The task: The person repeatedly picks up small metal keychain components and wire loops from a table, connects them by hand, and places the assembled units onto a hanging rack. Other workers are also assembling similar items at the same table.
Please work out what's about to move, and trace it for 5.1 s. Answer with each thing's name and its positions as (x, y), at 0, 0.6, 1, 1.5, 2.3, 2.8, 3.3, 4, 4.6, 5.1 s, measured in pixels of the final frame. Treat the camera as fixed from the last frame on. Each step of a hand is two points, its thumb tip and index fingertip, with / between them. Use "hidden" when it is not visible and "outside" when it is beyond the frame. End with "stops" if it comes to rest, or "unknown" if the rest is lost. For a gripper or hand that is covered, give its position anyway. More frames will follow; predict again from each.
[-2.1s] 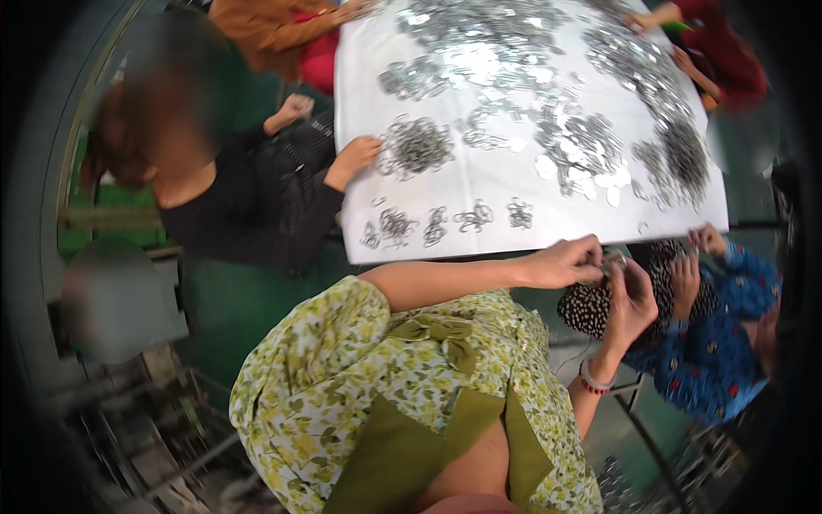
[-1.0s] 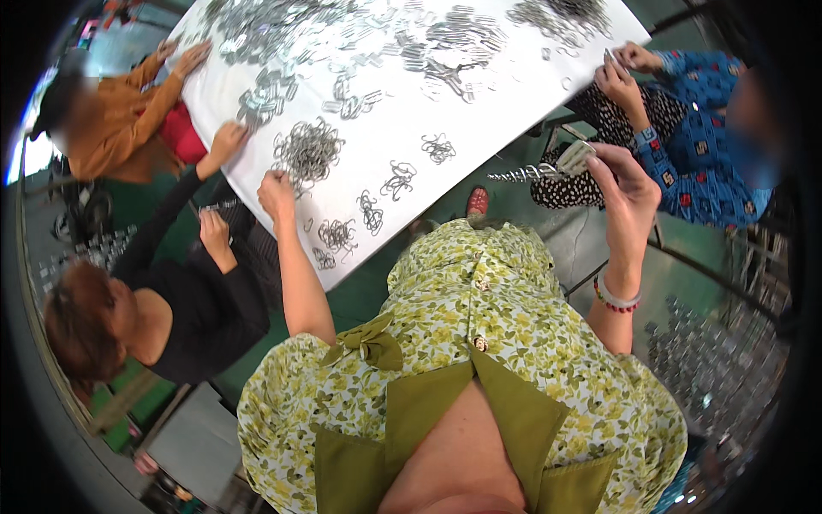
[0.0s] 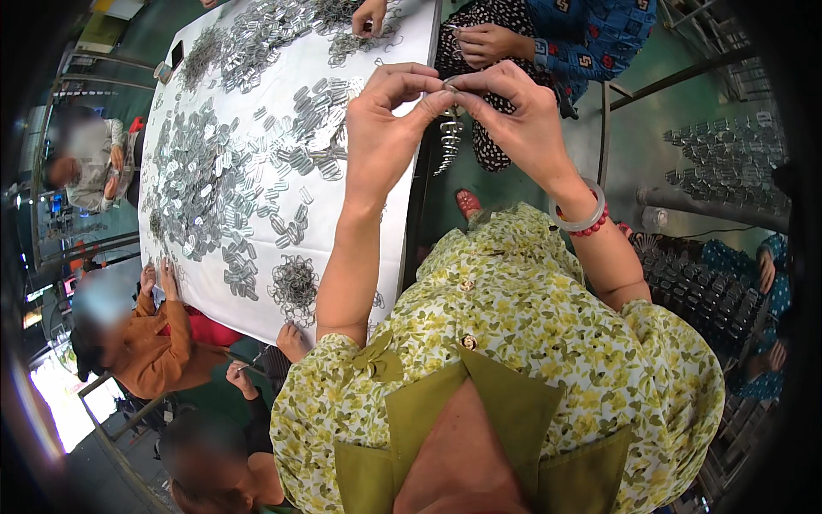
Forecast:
chain of metal buckles and wire hooks: (450, 126) (456, 131) (563, 148) (705, 178) (748, 232) (768, 266) hidden hidden hidden hidden
chain of metal buckles and wire hooks: hidden hidden hidden hidden hidden hidden hidden (618, 152) (469, 131) (389, 196)
left hand: (449, 100)/(442, 91) (433, 98)/(424, 91) (550, 98)/(541, 84) (575, 131)/(579, 121) (509, 129)/(510, 116) (492, 130)/(494, 118) (502, 153)/(487, 140) (610, 156)/(596, 124) (487, 147)/(477, 131) (468, 184)/(463, 172)
right hand: (460, 99)/(456, 83) (456, 109)/(451, 93) (543, 125)/(555, 97) (706, 162)/(715, 152) (786, 242)/(789, 243) unknown

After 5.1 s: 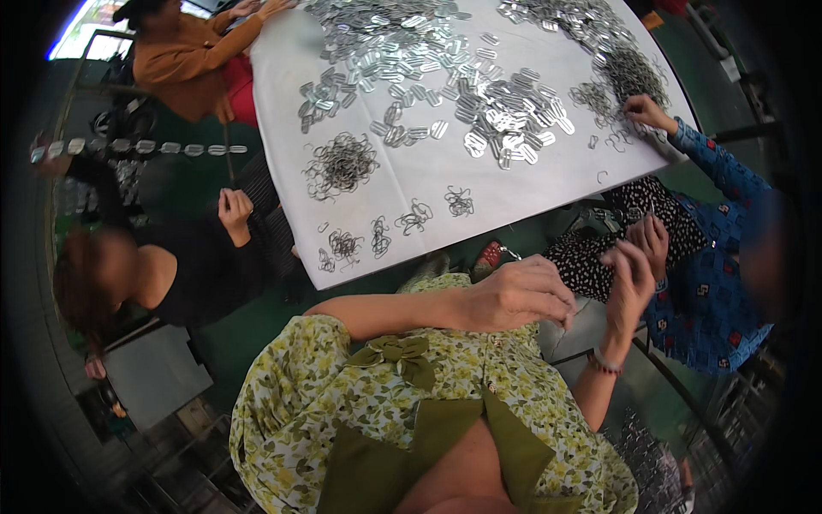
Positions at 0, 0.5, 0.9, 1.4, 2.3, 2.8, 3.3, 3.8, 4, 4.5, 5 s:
chain of metal buckles and wire hooks: (514, 257) (492, 241) (466, 244) (557, 232) (516, 268) (539, 272) (535, 284) (555, 284) (565, 295) (599, 339) (624, 397)
left hand: (553, 324)/(563, 320) (528, 302)/(535, 297) (536, 271)/(536, 259) (545, 258)/(540, 248) (318, 186)/(316, 186) (315, 176)/(316, 174) (316, 179)/(314, 173) (303, 163)/(303, 158) (345, 143)/(349, 135) (601, 331)/(609, 328) (628, 403)/(643, 397)
right hand: (615, 255)/(615, 242) (532, 159)/(537, 147) (547, 189)/(548, 180) (570, 239)/(573, 230) (580, 288)/(584, 278) (595, 298)/(600, 287) (600, 310)/(602, 302) (595, 321)/(604, 316) (587, 315)/(596, 311) (604, 340)/(621, 331) (614, 388)/(631, 396)

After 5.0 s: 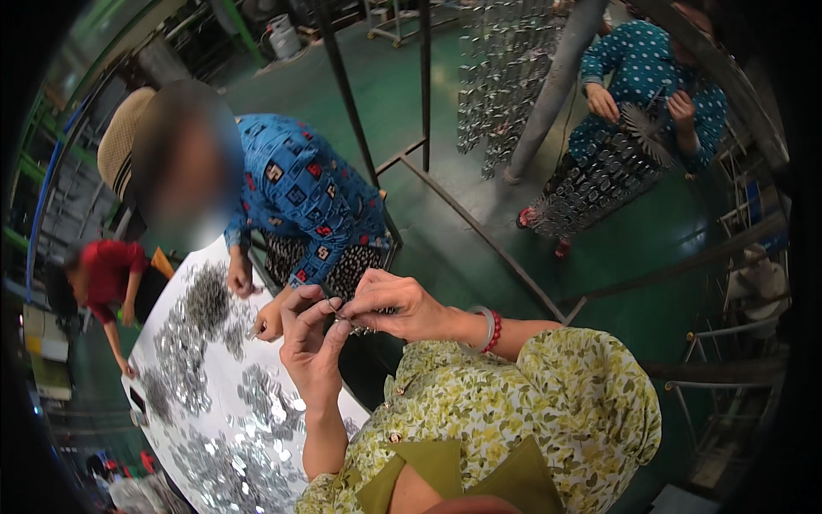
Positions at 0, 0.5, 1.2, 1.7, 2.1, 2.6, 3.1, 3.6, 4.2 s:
chain of metal buckles and wire hooks: (349, 321) (451, 232) (573, 142) (602, 94) hidden hidden hidden hidden hidden
left hand: (346, 322)/(334, 304) (369, 278)/(373, 258) (358, 314)/(359, 300) (358, 316)/(359, 303) (349, 320)/(351, 308) (340, 330)/(340, 318) (374, 422)/(369, 419) (429, 458)/(418, 458) (389, 501)/(392, 501)
right hand: (359, 323)/(346, 312) (453, 187)/(455, 176) (633, 51)/(635, 45) (641, 13)/(642, 9) (622, 5)/(627, 1) (616, 17)/(626, 9) (314, 209)/(316, 192) (308, 390)/(299, 379) (303, 389)/(297, 383)

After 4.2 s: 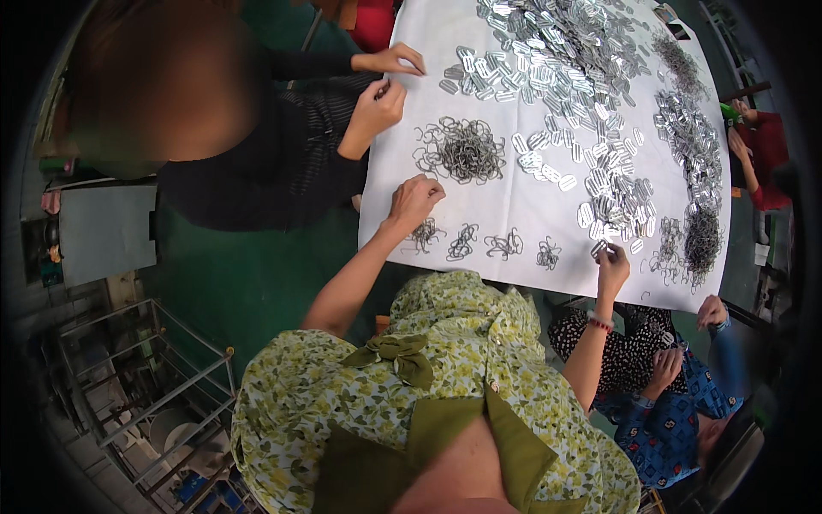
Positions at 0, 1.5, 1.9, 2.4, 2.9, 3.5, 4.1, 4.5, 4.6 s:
short chain of metal buckles and wire hooks: (600, 249) (590, 271) (581, 270) (550, 266) (595, 288) (614, 290) (615, 279) (639, 305) (641, 305)
left hand: (439, 195)/(436, 194) (584, 274)/(585, 265) (575, 264)/(578, 260) (542, 258)/(546, 253) (590, 293)/(591, 288) (600, 300)/(594, 290) (479, 173)/(483, 149) (486, 162)/(491, 152) (492, 167)/(496, 160)
right hand: (601, 251)/(606, 247) (584, 280)/(593, 269) (581, 280)/(593, 263) (592, 237)/(596, 230) (607, 286)/(609, 276) (624, 298)/(636, 289) (628, 288)/(637, 279) (650, 319)/(661, 312) (651, 320)/(662, 313)

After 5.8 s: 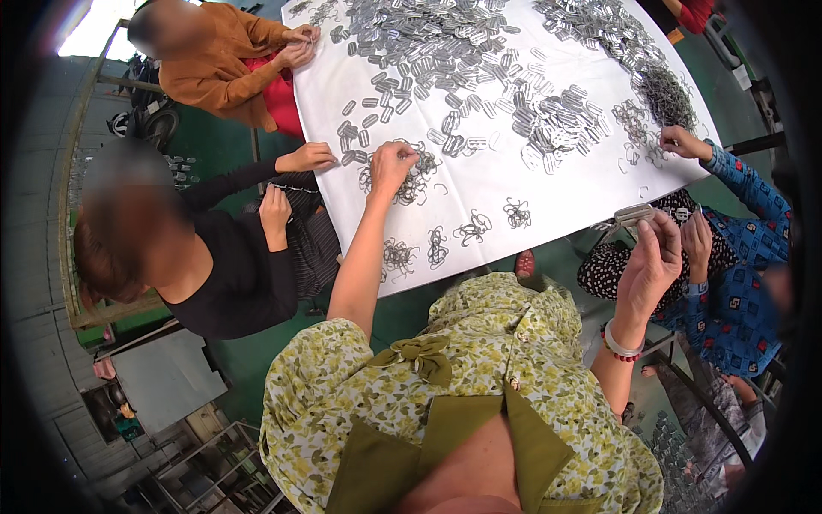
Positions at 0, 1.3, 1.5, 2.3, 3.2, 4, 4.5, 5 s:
short chain of metal buckles and wire hooks: (627, 217) (647, 233) (635, 224) (563, 166) (485, 195) (571, 191) (598, 210) (612, 202)
left hand: (416, 158)/(410, 151) (426, 167)/(422, 162) (496, 164)/(496, 161) (558, 166)/(558, 162) (467, 197)/(466, 187) (560, 219)/(554, 208) (441, 164)/(436, 162) (397, 141)/(395, 140)
right hand: (644, 227)/(653, 212) (670, 237)/(682, 224) (647, 230)/(659, 215) (571, 185)/(576, 170) (550, 165)/(554, 155) (579, 202)/(586, 187) (612, 218)/(623, 206) (632, 207)/(637, 197)

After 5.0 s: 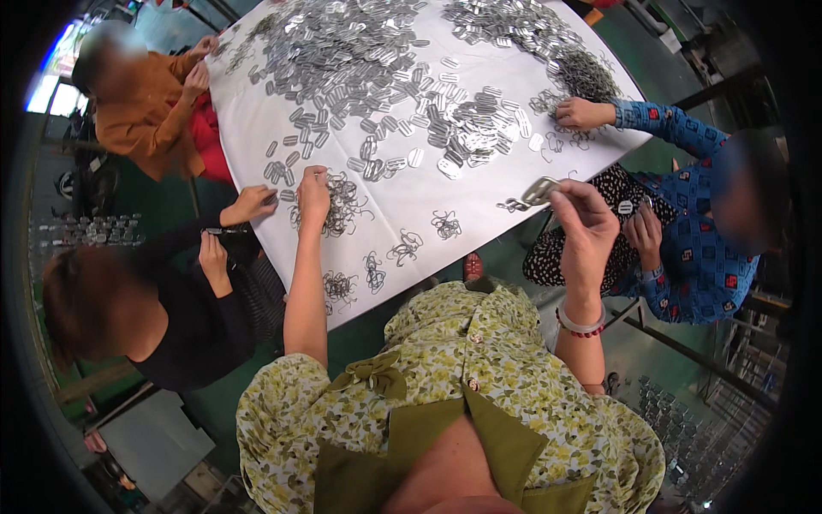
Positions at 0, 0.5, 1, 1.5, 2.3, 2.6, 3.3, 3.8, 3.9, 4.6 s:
short chain of metal buckles and wire hooks: (529, 197) (505, 187) (464, 217) (453, 223) (450, 223) (455, 217) (517, 185) (507, 198) (518, 198) (563, 194)
left hand: (322, 174)/(321, 173) (500, 201)/(495, 191) (451, 216)/(446, 209) (445, 232)/(441, 220) (448, 229)/(444, 219) (455, 227)/(451, 218) (512, 217)/(504, 206) (391, 184)/(386, 180) (352, 191)/(349, 192) (330, 186)/(327, 185)
right hand: (552, 197)/(556, 186) (512, 196)/(513, 185) (496, 149)/(493, 137) (490, 152)/(483, 146) (486, 168)/(484, 164) (488, 175)/(487, 170) (530, 192)/(530, 177) (555, 194)/(563, 175) (566, 194)/(574, 175) (607, 196)/(619, 176)

